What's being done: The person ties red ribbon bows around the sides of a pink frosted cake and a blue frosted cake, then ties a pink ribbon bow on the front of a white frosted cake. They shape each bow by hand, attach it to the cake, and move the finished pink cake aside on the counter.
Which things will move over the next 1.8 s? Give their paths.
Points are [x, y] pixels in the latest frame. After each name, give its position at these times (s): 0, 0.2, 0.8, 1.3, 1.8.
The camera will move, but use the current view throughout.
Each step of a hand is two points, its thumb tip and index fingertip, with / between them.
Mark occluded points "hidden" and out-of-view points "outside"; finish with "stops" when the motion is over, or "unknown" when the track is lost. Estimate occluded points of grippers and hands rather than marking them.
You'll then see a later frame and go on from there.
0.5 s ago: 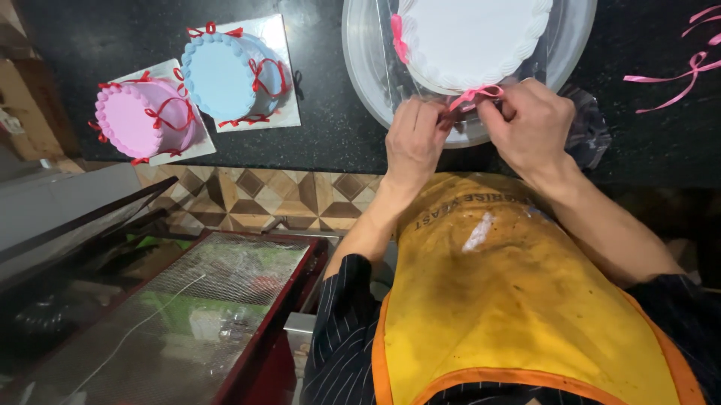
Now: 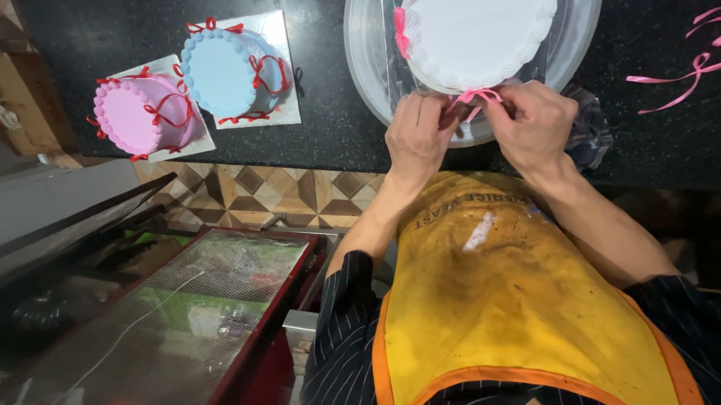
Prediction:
right hand: [495, 96]/[501, 97] [497, 109]/[503, 104] [495, 127]/[483, 107] [492, 134]/[474, 107] [494, 135]/[478, 108]

